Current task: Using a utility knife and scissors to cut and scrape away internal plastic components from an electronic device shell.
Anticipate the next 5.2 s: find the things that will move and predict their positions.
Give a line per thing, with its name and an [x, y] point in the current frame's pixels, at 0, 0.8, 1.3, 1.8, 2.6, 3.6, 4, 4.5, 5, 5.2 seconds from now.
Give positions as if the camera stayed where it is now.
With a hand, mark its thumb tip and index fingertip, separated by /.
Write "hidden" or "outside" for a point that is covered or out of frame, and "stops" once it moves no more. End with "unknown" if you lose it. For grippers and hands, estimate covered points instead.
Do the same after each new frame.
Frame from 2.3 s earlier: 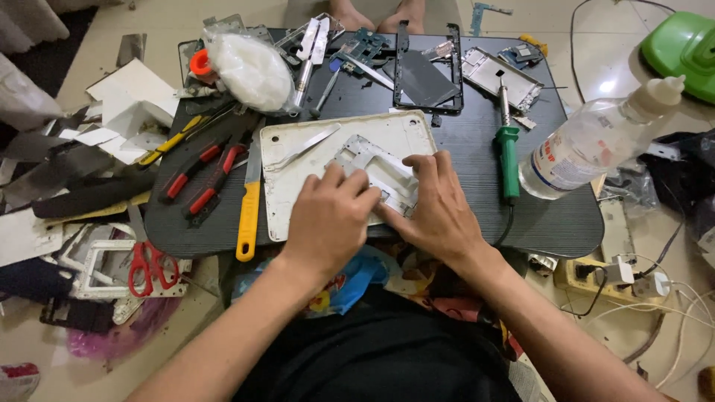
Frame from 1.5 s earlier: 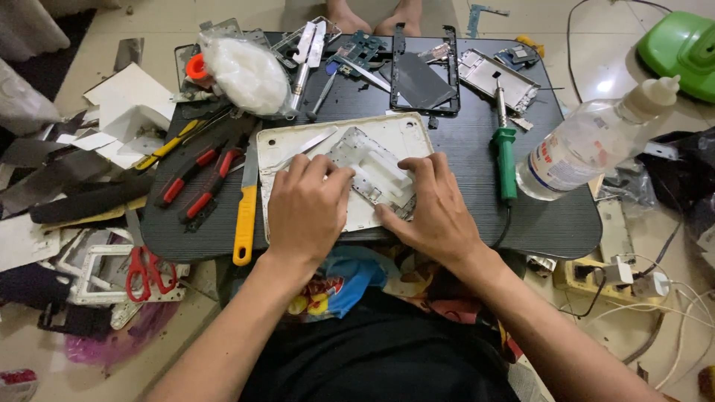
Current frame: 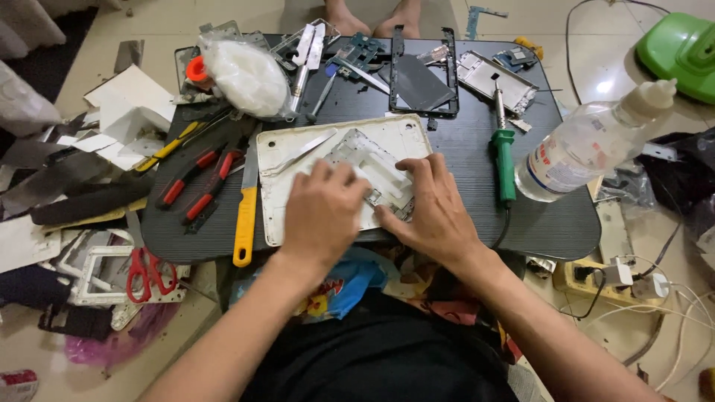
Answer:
small white cotton wad: hidden hidden hidden hidden hidden [389, 174] [374, 172] [357, 170] stops
left hand: [354, 187]/[359, 190] [359, 187]/[370, 190] [365, 183]/[371, 188] [355, 186]/[364, 187] [364, 195]/[374, 191] [378, 190]/[378, 193] [352, 189]/[359, 189] [353, 185]/[359, 189] [355, 193]/[363, 196] [346, 188]/[354, 191]

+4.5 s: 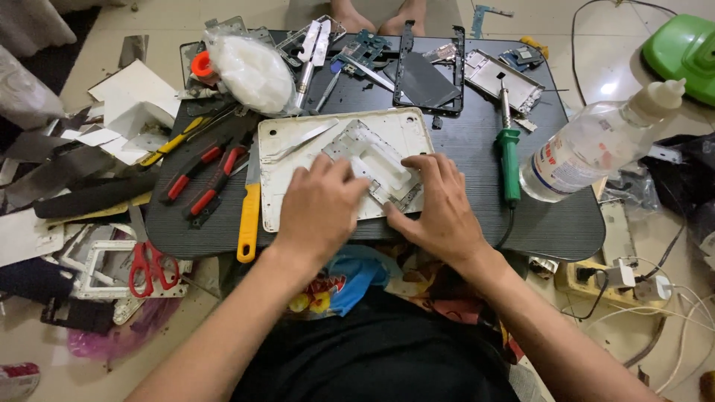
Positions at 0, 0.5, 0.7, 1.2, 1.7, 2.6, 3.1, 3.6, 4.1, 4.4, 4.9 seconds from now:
left hand: [357, 184]/[363, 188] [359, 191]/[367, 194] [350, 186]/[358, 189] [356, 187]/[363, 192] [358, 186]/[364, 195] [345, 173]/[353, 176] [360, 179]/[367, 182] [361, 180]/[371, 184] [359, 181]/[365, 182] [358, 175]/[363, 175] [322, 154]/[326, 145]
right hand: [385, 205]/[405, 162] [385, 206]/[403, 168] [385, 207]/[402, 167] [387, 206]/[402, 167] [387, 207]/[403, 167] [388, 206]/[403, 166] [385, 206]/[403, 167] [387, 206]/[404, 166] [389, 206]/[404, 165] [391, 204]/[405, 165] [368, 189]/[393, 145]

